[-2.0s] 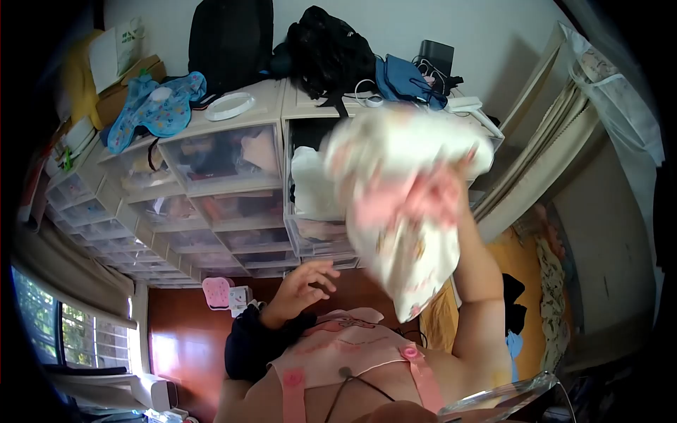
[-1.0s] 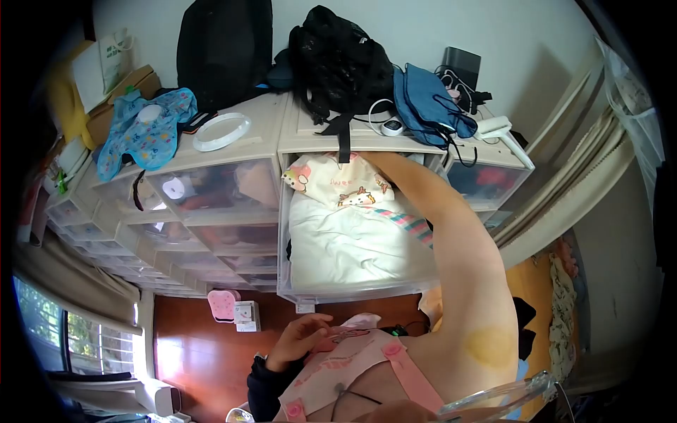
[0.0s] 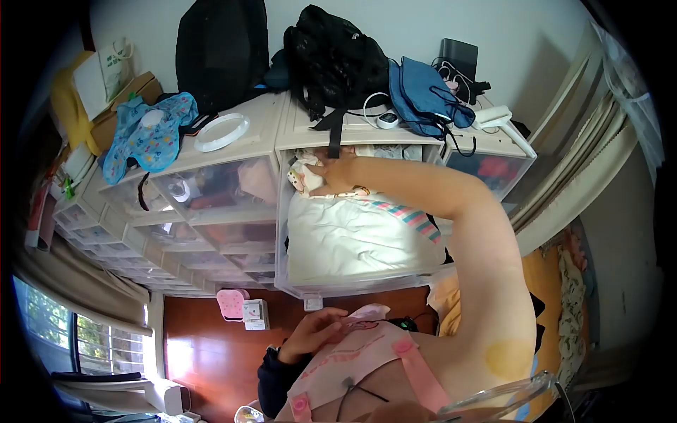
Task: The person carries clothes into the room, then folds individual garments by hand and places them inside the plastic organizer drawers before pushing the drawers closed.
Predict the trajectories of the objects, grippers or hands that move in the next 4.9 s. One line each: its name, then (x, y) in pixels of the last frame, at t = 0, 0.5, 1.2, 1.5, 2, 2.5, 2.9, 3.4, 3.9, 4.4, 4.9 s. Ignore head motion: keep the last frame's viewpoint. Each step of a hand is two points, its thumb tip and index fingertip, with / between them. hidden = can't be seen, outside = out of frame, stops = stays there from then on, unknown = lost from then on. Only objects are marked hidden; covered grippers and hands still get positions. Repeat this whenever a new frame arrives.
cream and pink cartoon-print garment: (319, 177) (336, 176) hidden hidden hidden hidden hidden hidden hidden hidden hidden
clear plastic drawer of light clothes: (362, 254) (370, 257) (364, 197) (355, 175) (361, 172) stops
navy shirt with white collar: (278, 379) (259, 371) (242, 380) (242, 380) (293, 337) (448, 360) (504, 377) (524, 383) (532, 391) (530, 393) (532, 407)
left hand: (339, 326)/(346, 315) (321, 325)/(329, 320) (303, 337)/(311, 334) (307, 337)/(314, 336) (381, 297)/(380, 296) (448, 328)/(457, 334) (511, 360)/(521, 359) (521, 368)/(527, 352) (504, 349)/(516, 336) (493, 345)/(488, 340) (527, 395)/(530, 384)
right hand: (313, 195)/(310, 168) (370, 319)/(376, 302) (363, 208)/(362, 192) (346, 222)/(351, 203) (314, 352)/(326, 340) (483, 372)/(485, 369) (517, 384)/(515, 384) (562, 380)/(556, 380) (579, 384)/(575, 385) (564, 390)/(567, 386) (554, 394)/(557, 390)

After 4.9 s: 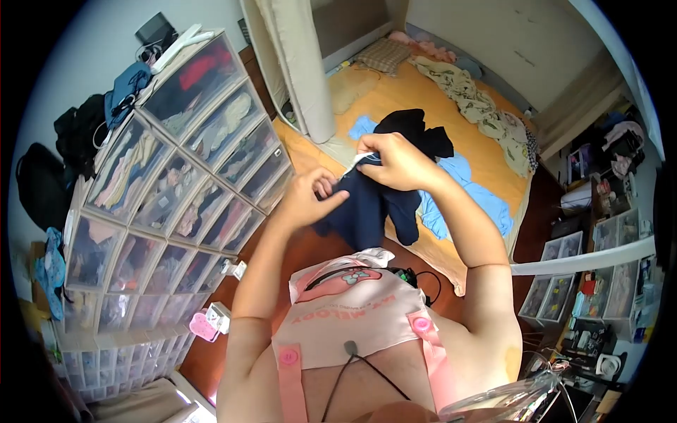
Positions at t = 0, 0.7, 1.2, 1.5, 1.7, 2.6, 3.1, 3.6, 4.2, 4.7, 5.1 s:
navy shirt with white collar: (365, 203) (331, 191) (306, 191) (328, 203) (341, 196) (354, 174) (416, 192) (423, 200) (377, 196) (359, 188) (344, 199)
left hand: (343, 195)/(333, 181) (300, 164)/(311, 156) (244, 153)/(253, 153) (286, 182)/(268, 165) (273, 191)/(278, 171) (262, 150)/(267, 145) (377, 228)/(364, 189) (384, 209)/(374, 196) (297, 186)/(274, 172) (272, 177)/(255, 179) (287, 143)/(296, 155)
right hand: (367, 167)/(368, 158) (362, 191)/(356, 156) (354, 175)/(356, 159) (362, 166)/(374, 157) (373, 155)/(383, 153) (434, 128)/(430, 118) (410, 138)/(417, 137) (406, 138)/(432, 141) (427, 135)/(445, 128) (429, 134)/(444, 143) (382, 134)/(377, 148)

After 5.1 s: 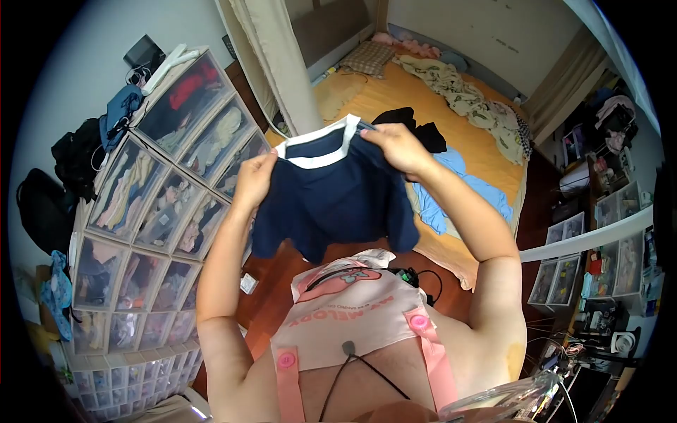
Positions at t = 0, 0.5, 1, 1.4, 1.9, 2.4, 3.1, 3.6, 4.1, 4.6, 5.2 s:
navy shirt with white collar: (333, 199) (317, 207) (319, 209) (315, 196) (338, 181) (338, 181) (314, 232) (332, 229) (338, 217) (330, 224) (309, 221)
left hand: (274, 150)/(284, 161) (297, 143)/(309, 153) (301, 144)/(313, 148) (300, 150)/(306, 146) (296, 199)/(299, 190) (259, 188)/(263, 184) (269, 185)/(274, 192) (240, 216)/(261, 208) (310, 261)/(308, 200) (287, 242)/(285, 233) (270, 230)/(270, 223)
right hand: (363, 132)/(360, 146) (302, 168)/(307, 156) (303, 182)/(303, 164) (328, 158)/(344, 118) (330, 143)/(323, 131) (355, 135)/(351, 123) (332, 176)/(312, 176) (346, 190)/(329, 191) (329, 201)/(322, 206) (362, 189)/(351, 198) (360, 208)/(355, 197)

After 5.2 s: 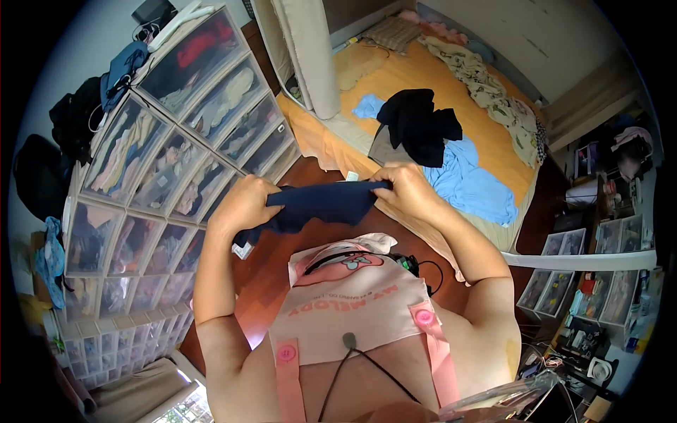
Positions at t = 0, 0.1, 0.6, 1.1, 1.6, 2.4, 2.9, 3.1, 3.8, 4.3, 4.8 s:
navy shirt with white collar: (320, 203) (317, 204) (329, 268) (306, 225) (293, 257) (193, 270) (247, 240) (250, 244) (238, 254) (236, 250) (225, 213)
clear plastic drawer of dark clothes: (219, 198) (219, 198) (219, 198) (219, 198) (219, 198) (219, 198) (219, 198) (219, 198) (235, 209) (247, 213) (247, 213)
left hand: (277, 209)/(277, 201) (269, 213)/(274, 204) (268, 314)/(280, 300) (253, 276)/(279, 246) (272, 283)/(240, 270) (191, 280)/(192, 258) (241, 248)/(242, 242) (244, 249)/(244, 244) (233, 263)/(231, 253) (229, 265)/(222, 248) (232, 229)/(229, 227)
right hand: (378, 195)/(373, 182) (379, 190)/(378, 181) (402, 289)/(358, 263) (368, 205)/(361, 204) (331, 242)/(334, 213) (188, 263)/(183, 260) (226, 218)/(227, 218) (235, 204)/(235, 203) (245, 217)/(245, 216) (240, 231)/(245, 240) (230, 196)/(231, 195)

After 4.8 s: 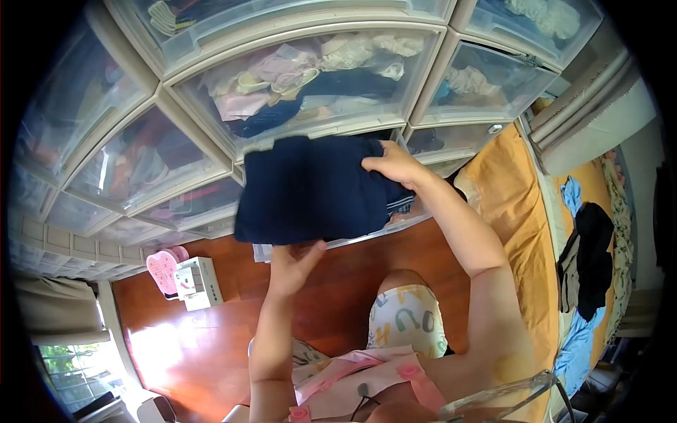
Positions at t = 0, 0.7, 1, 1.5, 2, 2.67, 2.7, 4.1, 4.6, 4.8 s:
navy shirt with white collar: (317, 190) (331, 185) (336, 186) (328, 183) stops
left hand: (322, 250)/(314, 234) (324, 222)/(323, 189) (319, 221)/(317, 189) (339, 208)/(327, 185) (488, 215)/(489, 183) unknown
right hand: (365, 166)/(361, 162) (356, 211)/(351, 192) (538, 192)/(541, 194) (582, 252)/(581, 254) unknown

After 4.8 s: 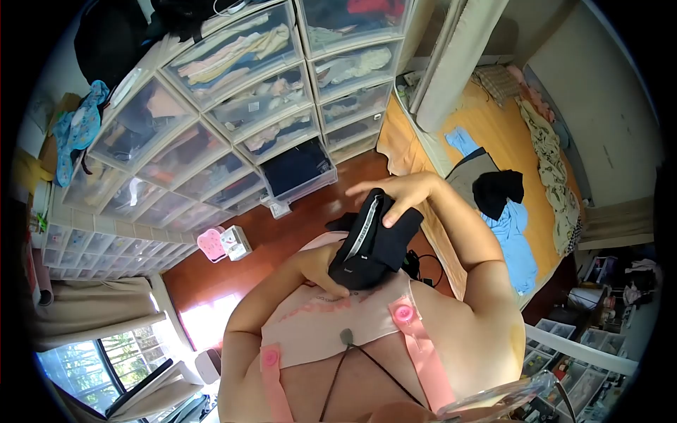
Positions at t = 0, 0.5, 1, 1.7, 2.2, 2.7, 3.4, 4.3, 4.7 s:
black pants: (373, 241) (336, 194) (319, 140) (305, 154) (291, 156) (277, 123) (288, 88) (265, 87) (257, 79)
left hand: (343, 301)/(374, 248) (306, 221)/(304, 229) (305, 150)/(311, 165) (302, 177)/(299, 162) (286, 161)/(278, 135) (241, 109)/(242, 103) (255, 91)/(253, 80) (190, 97)/(193, 88) (186, 100)/(191, 82)
right hand: (387, 230)/(352, 194) (367, 163)/(369, 144) (360, 144)/(360, 122) (335, 162)/(345, 115) (313, 147)/(310, 125) (352, 173)/(344, 170) (365, 133)/(335, 137) (368, 140)/(371, 119) (371, 155)/(371, 143)

